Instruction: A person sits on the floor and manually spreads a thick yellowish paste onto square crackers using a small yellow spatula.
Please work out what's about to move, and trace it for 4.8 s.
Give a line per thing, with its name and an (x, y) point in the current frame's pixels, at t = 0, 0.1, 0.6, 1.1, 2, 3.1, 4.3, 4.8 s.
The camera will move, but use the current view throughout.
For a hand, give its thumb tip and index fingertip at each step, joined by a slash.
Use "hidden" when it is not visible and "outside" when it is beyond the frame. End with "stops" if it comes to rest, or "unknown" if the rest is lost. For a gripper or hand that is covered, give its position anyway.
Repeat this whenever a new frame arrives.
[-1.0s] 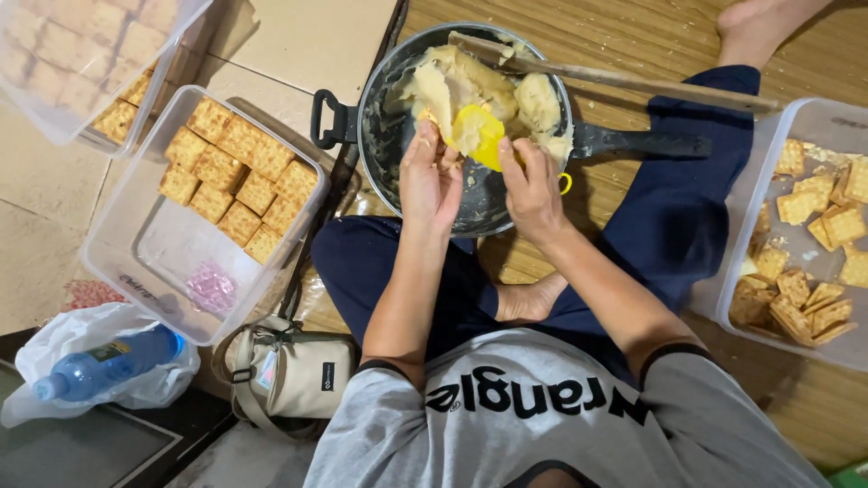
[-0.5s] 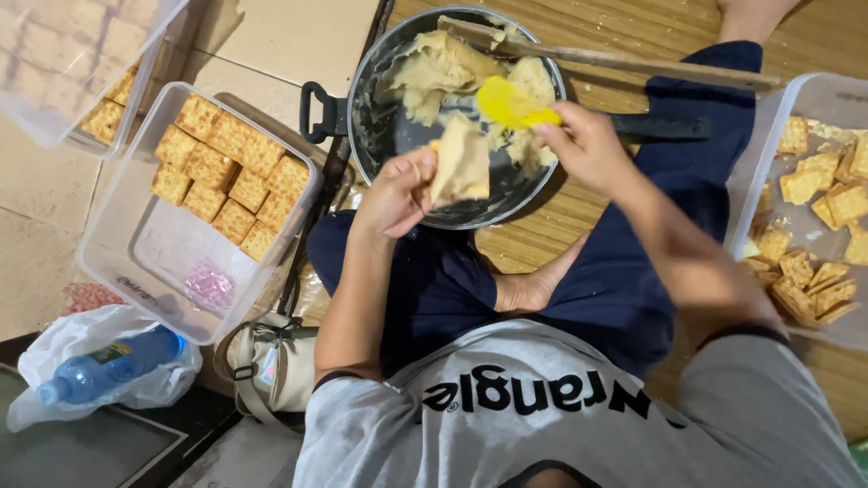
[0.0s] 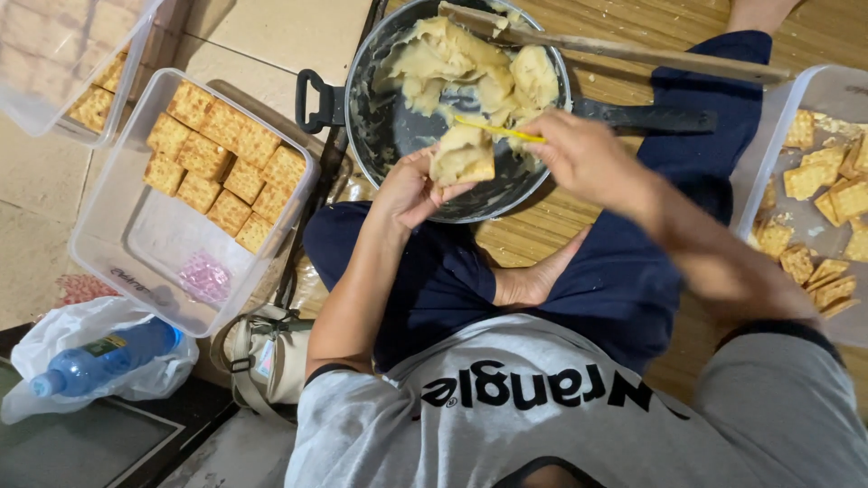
small yellow spatula: (502, 130) (495, 137) (524, 152) (468, 144) (497, 133) (459, 173) hidden (440, 171)
square cracker topped with paste: (462, 159) (461, 154) (444, 143) (406, 88) (420, 108) (439, 121) (542, 152) (523, 160)
plain square cracker: hidden hidden hidden hidden hidden hidden (847, 151) (560, 177)
left hand: (439, 155)/(455, 149) (437, 148)/(455, 140) (417, 142)/(436, 126) (397, 105)/(395, 71) (391, 126)/(400, 102) (415, 130)/(416, 107) (514, 153)/(520, 148) (496, 161)/(500, 174)
right hand: (532, 144)/(524, 136) (523, 163)/(514, 146) (545, 160)/(538, 149) (495, 177)/(489, 149) (510, 157)/(505, 160) (491, 169)/(496, 140) (784, 178)/(817, 150) (579, 172)/(584, 162)

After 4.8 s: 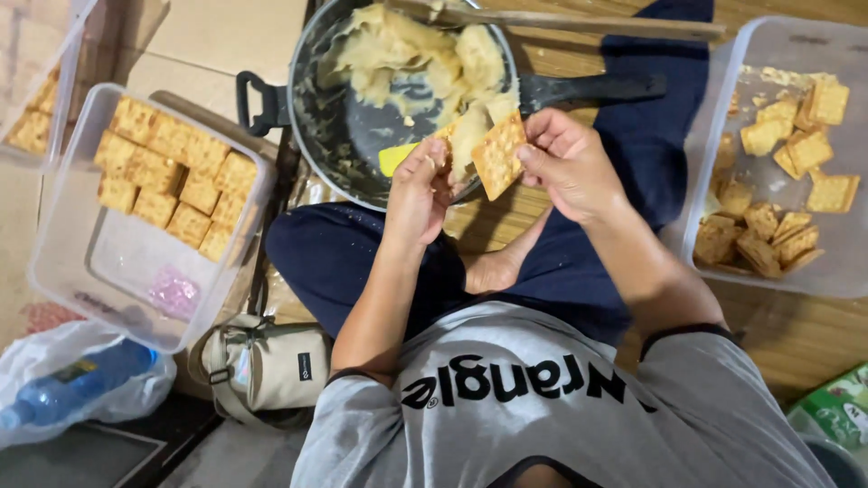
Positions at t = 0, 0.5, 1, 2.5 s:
square cracker topped with paste: (462, 140) (430, 140) stops
plain square cracker: (500, 155) (449, 158) (439, 160) (436, 155)
left hand: (435, 144)/(441, 157) (454, 170)/(426, 132) (448, 178)/(423, 139) (437, 172)/(424, 144)
right hand: (518, 147)/(524, 135) (455, 168)/(473, 134) (451, 175)/(456, 132) (463, 170)/(458, 144)

